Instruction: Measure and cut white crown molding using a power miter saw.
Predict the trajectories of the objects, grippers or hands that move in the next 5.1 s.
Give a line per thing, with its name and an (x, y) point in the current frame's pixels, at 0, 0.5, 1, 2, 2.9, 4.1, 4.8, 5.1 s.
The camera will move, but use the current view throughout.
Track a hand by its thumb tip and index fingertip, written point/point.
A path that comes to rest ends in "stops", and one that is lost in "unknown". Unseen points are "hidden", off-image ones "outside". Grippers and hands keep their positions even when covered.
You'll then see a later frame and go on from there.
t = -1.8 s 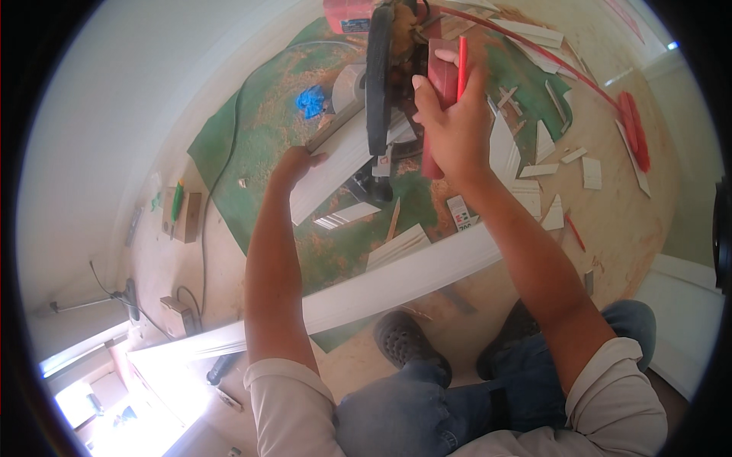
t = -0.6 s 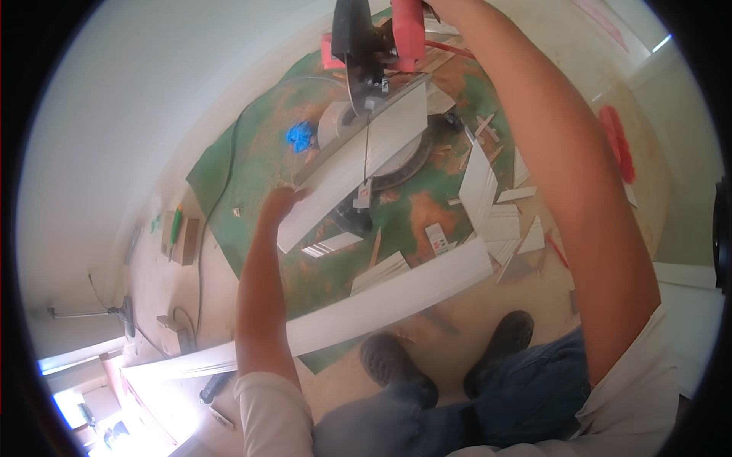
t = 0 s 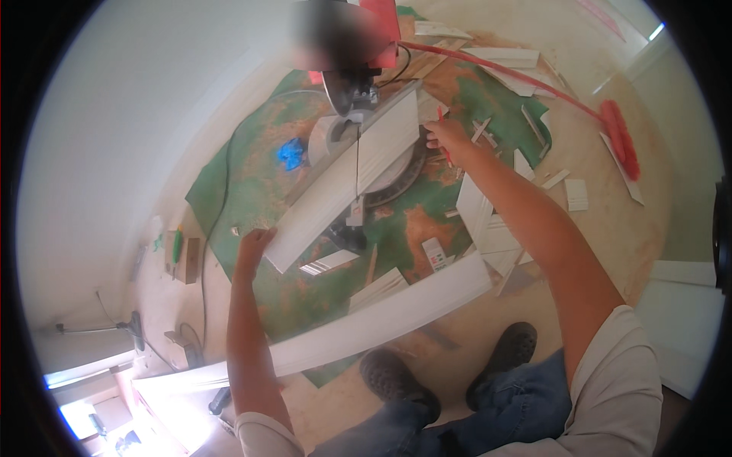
red pencil: (444, 131) (466, 122) (529, 160) (444, 152) (419, 112) (429, 114) (418, 110) (426, 110)
white molding piece with pencil mark: (312, 209) (310, 215) (335, 218) (351, 228) (344, 178) (349, 175) stops
short mitered white molding piece: (389, 137) (420, 136) (498, 185) (404, 180) (381, 138) (387, 137) (384, 133) (392, 132)
left hand: (273, 230)/(270, 237) (267, 252)/(265, 240) (289, 262)/(290, 251) (326, 250)/(330, 245) (322, 204)/(314, 196) (327, 208)/(324, 197) (185, 242)/(184, 229) outside
right hand: (428, 119)/(431, 131) (444, 118)/(455, 127) (515, 164)/(515, 169) (427, 162)/(425, 164) (404, 121)/(417, 128) (413, 119)/(424, 121) (406, 120)/(416, 123) (413, 120)/(424, 123)

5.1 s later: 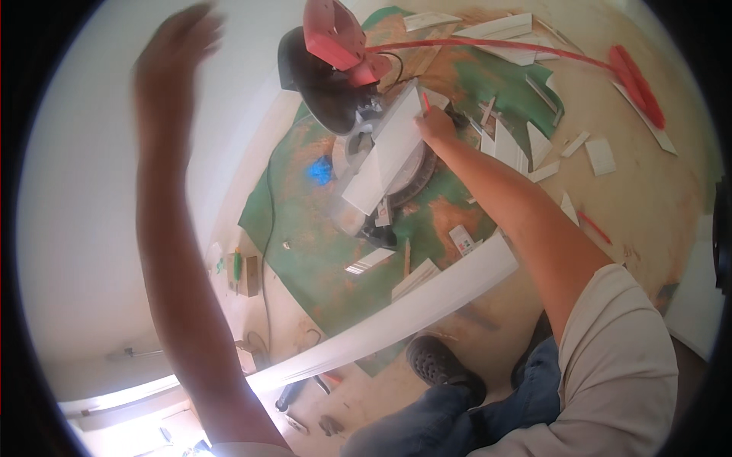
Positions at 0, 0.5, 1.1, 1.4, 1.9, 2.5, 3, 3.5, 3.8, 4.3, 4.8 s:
red and black miter saw: (334, 69) (331, 77) (381, 140) (387, 149) (343, 120) (356, 122) (355, 126) (354, 132) (357, 132) (357, 137) (354, 121)
red pencil: (427, 105) (419, 108) hidden hidden hidden (415, 108) (415, 110) (410, 111) (408, 111) (407, 112) (446, 120)
white molding piece with pencil mark: (375, 179) (371, 183) (410, 159) (412, 165) (408, 158) (403, 149) (401, 146) hidden hidden hidden (397, 154)
short mitered white molding piece: (398, 135) (393, 136) hidden hidden hidden (402, 121) (401, 119) (396, 129) (395, 126) (393, 122) (406, 131)
left hand: (210, 22)/(210, 9) (316, 29)/(306, 19) (386, 100)/(351, 84) (386, 110)/(360, 88) (379, 122)/(358, 93) (365, 133)/(352, 103) (370, 151)/(352, 122) (371, 172)/(353, 141) (364, 180)/(349, 152) (373, 190)/(354, 165) (367, 134)/(345, 104)
right hand: (416, 118)/(428, 117) (410, 121)/(423, 118) (413, 115)/(424, 109) (413, 105)/(423, 105) (423, 116)/(430, 103) (410, 121)/(420, 119) (409, 122)/(420, 121) (405, 124)/(414, 120) (405, 124)/(412, 120) (405, 122)/(412, 120) (421, 108)/(433, 93)

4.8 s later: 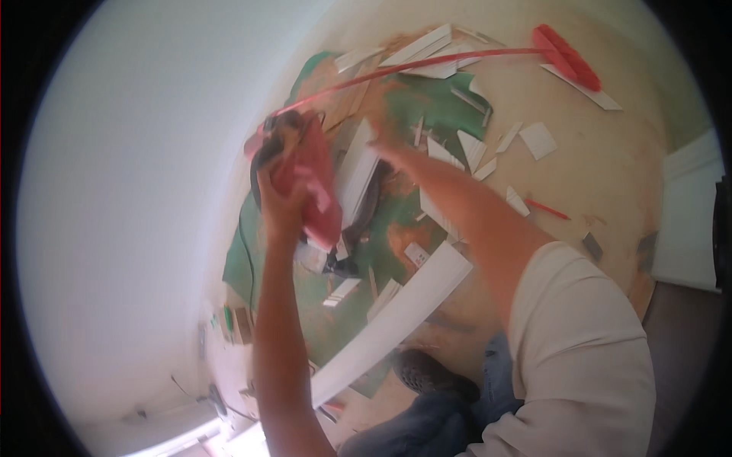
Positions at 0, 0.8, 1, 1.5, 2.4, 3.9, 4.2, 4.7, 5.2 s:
red and black miter saw: (297, 171) (283, 158) (282, 154) (280, 159) (274, 150) (279, 136) stops
red pencil: (387, 148) (445, 149) (439, 146) (415, 163) (535, 127) (459, 56) (471, 53) (470, 50) (471, 81)
white molding piece with pencil mark: (352, 189) (450, 204) (451, 203) (434, 220) (555, 178) (559, 165) stops
short mitered white molding piece: (357, 166) (439, 186) (439, 185) (424, 203) (547, 168) (552, 159) stops
white trapezoid molding piece: (419, 48) (419, 48) (419, 48) (419, 48) (419, 48) (435, 52) (438, 56) (422, 58) (450, 80)
left hand: (305, 182)/(286, 160) (262, 101)/(250, 100) (262, 98)/(251, 97) (256, 105)/(246, 102) (249, 91)/(244, 94) (255, 83)/(242, 88) (249, 86)/(236, 91) (248, 85)/(235, 91) (255, 78)/(244, 82)
right hand: (365, 142)/(375, 125) (445, 169)/(455, 163) (438, 171)/(446, 160) (416, 193)/(429, 178) (540, 156)/(542, 141) (453, 65)/(456, 69) (470, 60)/(477, 58) (452, 49)/(457, 55) (468, 91)/(478, 92)

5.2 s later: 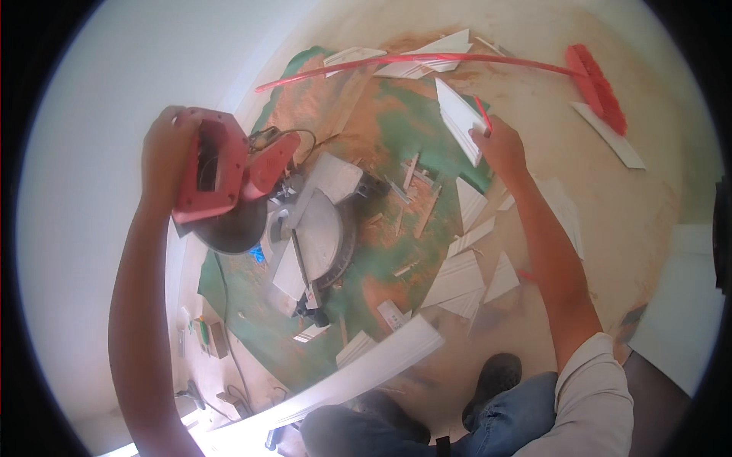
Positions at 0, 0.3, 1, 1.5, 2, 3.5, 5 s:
red and black miter saw: (229, 183) (224, 181) (238, 166) stops
red pencil: (485, 117) (541, 163) (469, 351) (563, 260) (560, 246) (482, 201) (449, 289)
long white crown molding: (326, 392) (326, 392) (326, 392) (326, 392) (326, 392) (326, 392) (305, 398)
white trapezoid molding piece: (460, 120) (465, 160) (361, 352) (420, 327) (412, 327) (451, 219) (457, 196)
small white molding offcut: (289, 272) (289, 272) (289, 272) (289, 272) (289, 272) (297, 272) (277, 304)
left hand: (196, 113)/(188, 113) (189, 104)/(179, 96) (399, 341)/(401, 316) (408, 328)/(411, 307) (397, 334)/(403, 305) (305, 289)/(279, 275) (295, 387)/(294, 381)
right hand: (479, 130)/(491, 133) (515, 165)/(518, 162) (441, 361)/(443, 349) (560, 273)/(569, 270) (538, 261)/(571, 254) (468, 216)/(473, 217) (446, 305)/(454, 307)

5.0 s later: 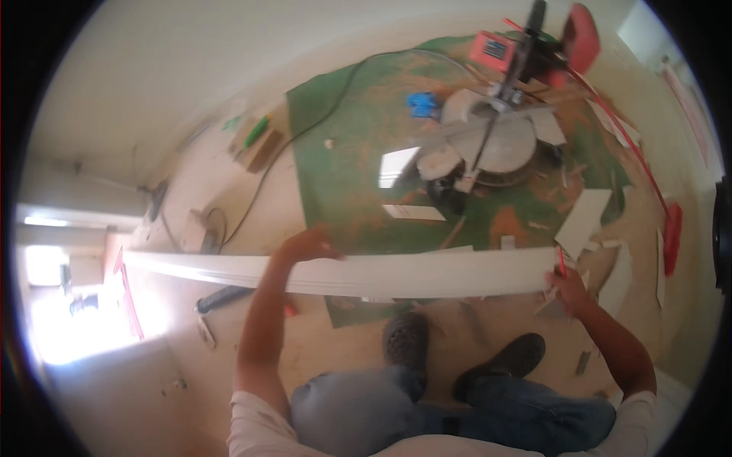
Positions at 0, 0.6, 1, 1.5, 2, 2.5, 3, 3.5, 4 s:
red pencil: (563, 265) (573, 178) (561, 171) (565, 175) (562, 172) (540, 145) (545, 145) (512, 148) (521, 139)
long white crown molding: (355, 275) (372, 211) (367, 220) (378, 221) (382, 213) (375, 188) (319, 197) (343, 192) (368, 188)
small white molding offcut: (397, 166) (397, 166) (397, 166) (411, 159) (364, 141) stops
left hand: (343, 256)/(335, 251) (347, 204)/(326, 207) (353, 211)/(337, 218) (418, 175)/(410, 147) (390, 180)/(380, 170) (373, 171)/(360, 181) (382, 168)/(365, 172) (346, 175)/(333, 181) (352, 175)/(339, 186)
right hand: (550, 276)/(554, 281) (563, 180)/(563, 187) (552, 174)/(552, 176) (557, 174)/(554, 181) (554, 171)/(551, 181) (527, 151)/(535, 150) (531, 156)/(539, 161) (502, 160)/(510, 144) (506, 151)/(517, 156)

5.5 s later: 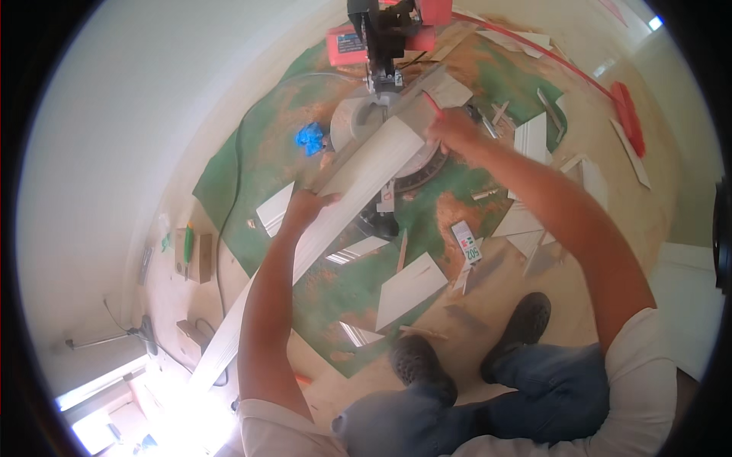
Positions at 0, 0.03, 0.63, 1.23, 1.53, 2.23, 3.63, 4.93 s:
red and black miter saw: (391, 34) (391, 34) (404, 26) (405, 79) (403, 98) (400, 100) (395, 79) (380, 26)
red pencil: (433, 106) (445, 97) (452, 73) (464, 32) (470, 56) (468, 92) (449, 13) hidden
long white crown molding: (315, 228) (318, 228) (328, 222) (316, 232) (314, 237) stops
left hand: (343, 197)/(327, 201) (344, 196)/(328, 202) (351, 196)/(333, 202) (340, 195)/(326, 201) (344, 196)/(325, 207) (343, 196)/(324, 208) (338, 194)/(320, 204) (299, 233)/(290, 248)
right hand: (431, 128)/(438, 130) (438, 123)/(443, 126) outside (424, 39)/(463, 31) (423, 77)/(447, 64) (421, 112)/(456, 96) (418, 41)/(441, 33) outside

